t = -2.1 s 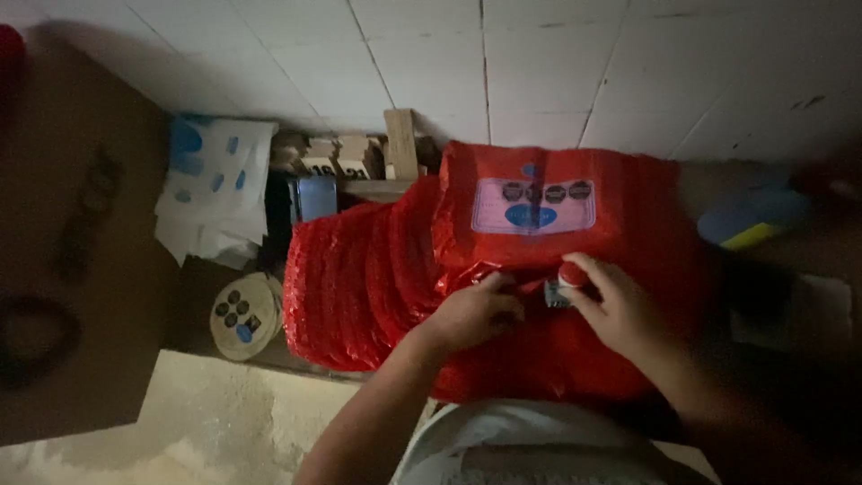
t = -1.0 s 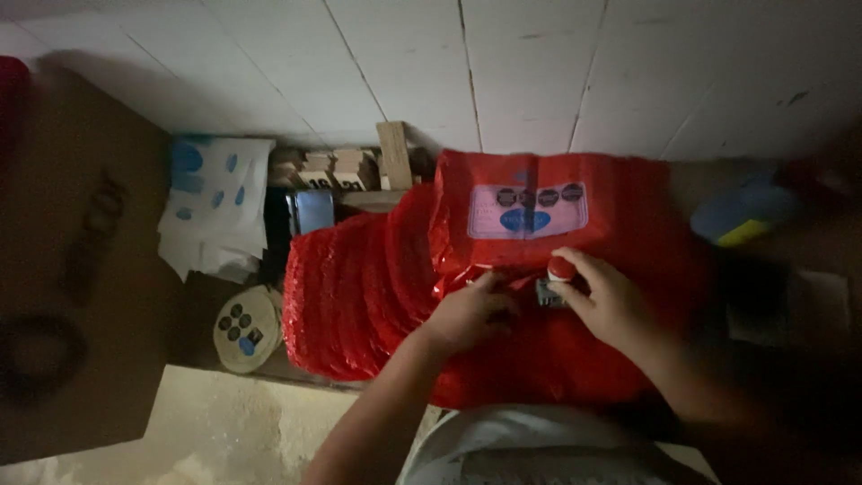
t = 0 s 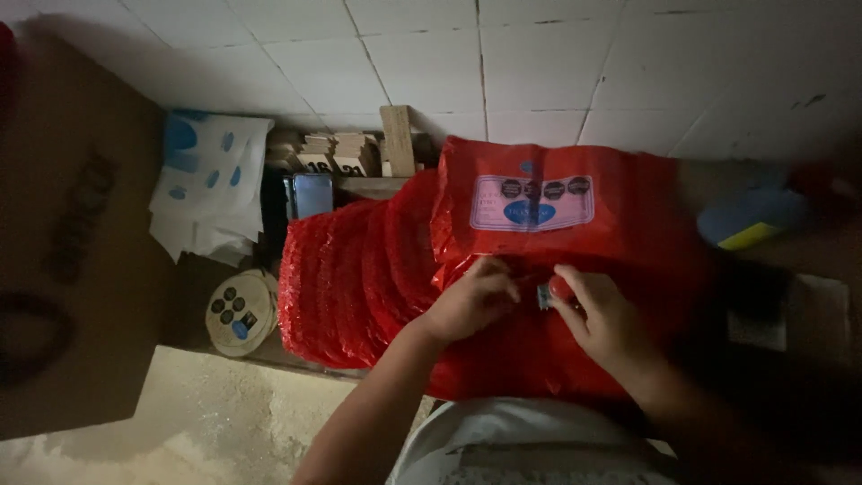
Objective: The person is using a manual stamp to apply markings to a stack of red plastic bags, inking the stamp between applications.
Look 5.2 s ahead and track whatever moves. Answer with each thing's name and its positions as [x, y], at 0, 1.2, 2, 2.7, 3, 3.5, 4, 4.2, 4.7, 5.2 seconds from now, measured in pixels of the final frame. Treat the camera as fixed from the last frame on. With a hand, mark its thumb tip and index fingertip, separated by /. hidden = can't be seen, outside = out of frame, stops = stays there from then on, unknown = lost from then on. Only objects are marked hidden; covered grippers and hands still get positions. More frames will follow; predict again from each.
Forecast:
hand stamp with red and white handle: [554, 292] [565, 278] [801, 285] [771, 258] [569, 292] [640, 259] [579, 309] [560, 292] [725, 257] [804, 287]
left hand: [507, 312]/[516, 305] [510, 329]/[521, 315] [515, 306]/[518, 310] [509, 295]/[501, 269] [519, 312]/[508, 280] [510, 322]/[512, 313] [500, 282]/[501, 293] [513, 309]/[517, 300] [512, 325]/[518, 312] [503, 302]/[504, 303]
right hand: [558, 304]/[557, 270] [564, 280]/[567, 245] [814, 294]/[844, 260] [807, 267]/[845, 228] [575, 307]/[578, 267] [663, 270]/[682, 230] [593, 321]/[596, 281] [562, 304]/[562, 271] [742, 266]/[767, 225] [819, 293]/[851, 264]

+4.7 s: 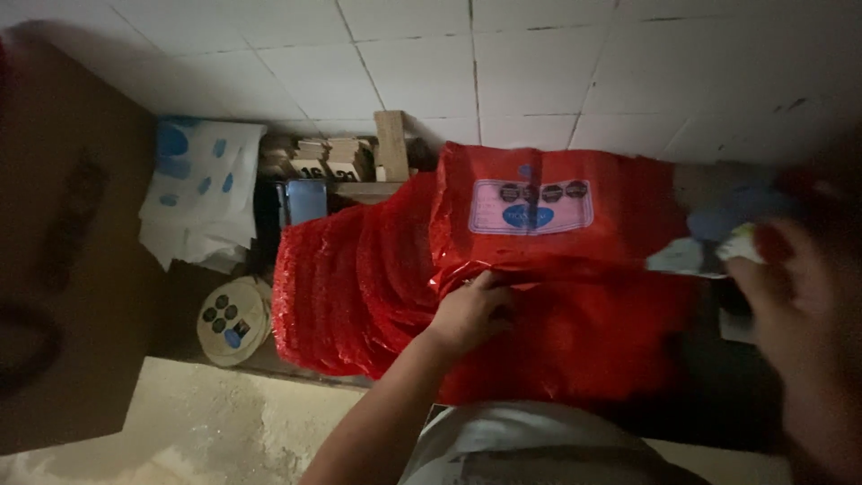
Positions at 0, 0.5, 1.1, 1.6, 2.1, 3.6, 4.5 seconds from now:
hand stamp with red and white handle: [715, 253] [791, 282] [797, 261] [554, 290] [637, 253] [633, 279] [625, 259]
left hand: [506, 324]/[512, 311] [497, 302]/[498, 303] [495, 281]/[494, 286] [506, 312]/[497, 283] [496, 304]/[503, 312] [496, 313]/[501, 308] [486, 294]/[491, 293]
right hand: [732, 262]/[755, 221] [805, 288]/[835, 259] [811, 264]/[860, 235] [557, 303]/[558, 267] [664, 256]/[674, 217] [649, 292]/[667, 245] [648, 261]/[660, 223]

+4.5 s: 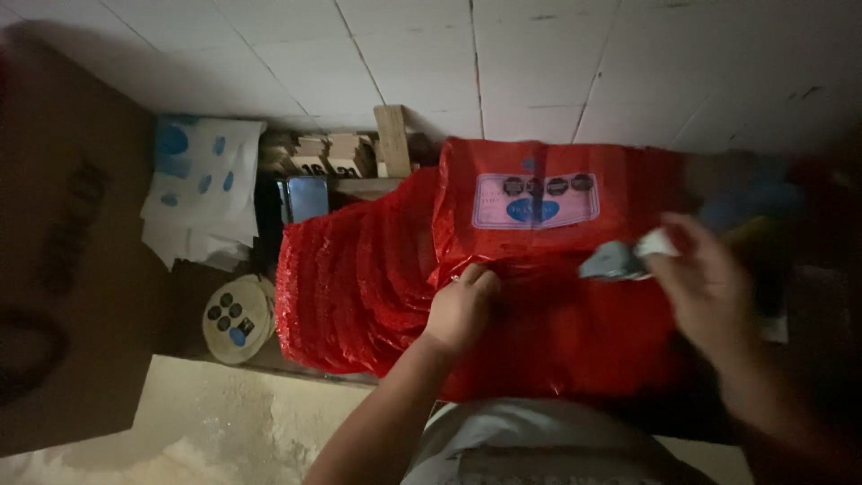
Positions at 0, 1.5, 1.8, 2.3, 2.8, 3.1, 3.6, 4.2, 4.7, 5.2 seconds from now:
hand stamp with red and white handle: [630, 256] [737, 272] [565, 300] [652, 260] [827, 270] [791, 274] [798, 259] [552, 294] [630, 268] [554, 288]
left hand: [489, 292]/[494, 292] [500, 297]/[500, 296] [499, 291]/[499, 285] [510, 333]/[513, 320] [510, 308]/[506, 310] [494, 289]/[498, 292] [505, 325]/[509, 291] [496, 327]/[498, 306] [492, 320]/[498, 304] [500, 324]/[510, 312]
right hand: [654, 258]/[666, 219] [771, 265]/[784, 246] [572, 313]/[573, 276] [681, 266]/[701, 225] [849, 280]/outside [805, 280]/[834, 242] [811, 254]/[839, 224] [557, 308]/[555, 273] [658, 278]/[680, 234] [562, 298]/[558, 263]

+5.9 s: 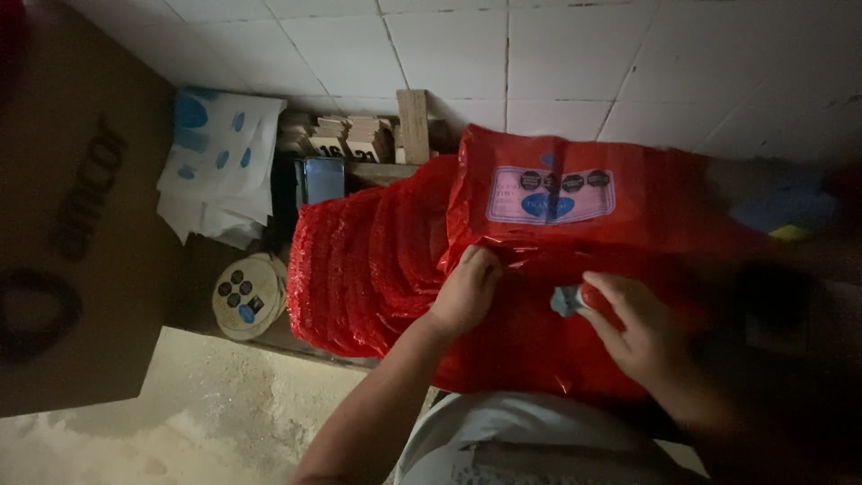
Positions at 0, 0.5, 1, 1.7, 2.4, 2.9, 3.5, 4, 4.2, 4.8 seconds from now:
hand stamp with red and white handle: [576, 299] [657, 252] outside [815, 281] [506, 298] [581, 261] [568, 314] [515, 289] [508, 290] [596, 263]
left hand: [503, 273]/[501, 270] [503, 327]/[504, 322] [502, 297]/[498, 302] [492, 300]/[483, 270] [464, 317]/[469, 319] [462, 318]/[476, 321] [461, 290]/[467, 300] [470, 297]/[466, 280] [472, 310]/[476, 306] [473, 316]/[478, 323]
right hand: [583, 312]/[585, 272] [681, 259]/[701, 222] outside [822, 291]/[851, 254] [514, 313]/[509, 280] [599, 270]/[611, 227] [596, 290]/[590, 268] [519, 302]/[515, 266] [513, 302]/[508, 267] [623, 261]/[632, 223]

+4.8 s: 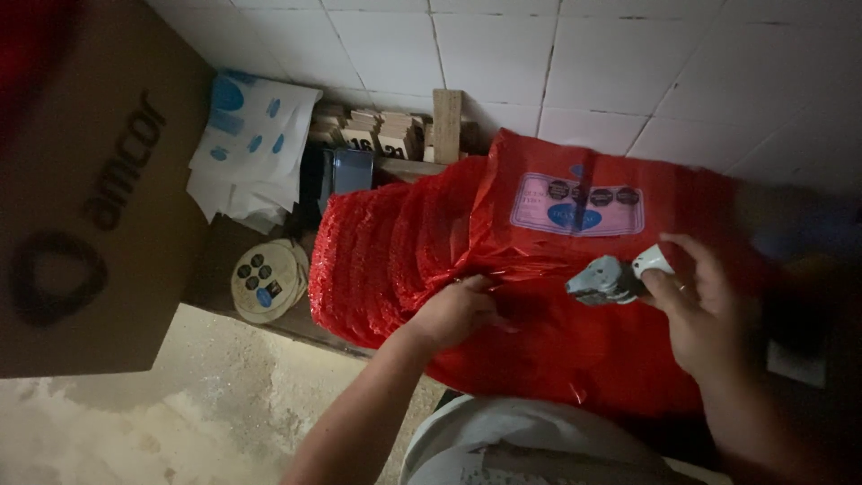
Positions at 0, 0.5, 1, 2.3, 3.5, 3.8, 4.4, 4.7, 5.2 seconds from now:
hand stamp with red and white handle: [624, 276] [535, 310] [735, 275] [814, 284] [613, 302] [535, 306] [713, 279] outside [849, 311]
left hand: [492, 319]/[496, 326] [492, 298]/[494, 294] [494, 299]/[493, 295] [495, 313]/[490, 315] [494, 300]/[496, 308] [490, 286]/[494, 288] [505, 312]/[509, 310] [495, 302]/[497, 304] [496, 298]/[493, 296]
right hand: [652, 276]/[664, 239] [535, 325]/[537, 292] [765, 287]/[799, 260] [819, 311]/[819, 298] [628, 308]/[640, 266] [539, 321]/[543, 290] [750, 285]/[764, 253] outside outside

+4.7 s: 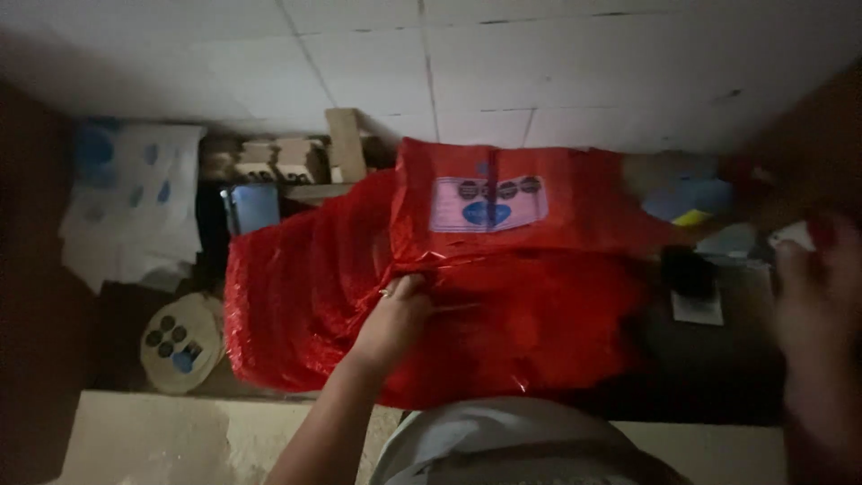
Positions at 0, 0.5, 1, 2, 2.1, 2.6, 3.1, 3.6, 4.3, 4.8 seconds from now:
hand stamp with red and white handle: [761, 241] [720, 250] [666, 251] [568, 270] [569, 278] [544, 293] [476, 297] [719, 230] [723, 250] [641, 271]
left hand: [425, 310]/[428, 311] [426, 306]/[423, 304] [432, 309]/[428, 289] [429, 322]/[439, 322] [433, 324]/[441, 326] [429, 304]/[435, 308] [444, 319]/[433, 298] [427, 304]/[426, 310] [432, 329]/[445, 323] [436, 314]/[442, 319]
right hand: [780, 247]/[816, 217] [731, 253]/[750, 223] [659, 259]/[675, 233] [589, 278]/[604, 231] [589, 287]/[604, 240] [558, 302]/[562, 260] [485, 306]/[477, 272] [746, 237]/[754, 229] [732, 260]/[751, 226] [670, 277]/[675, 247]

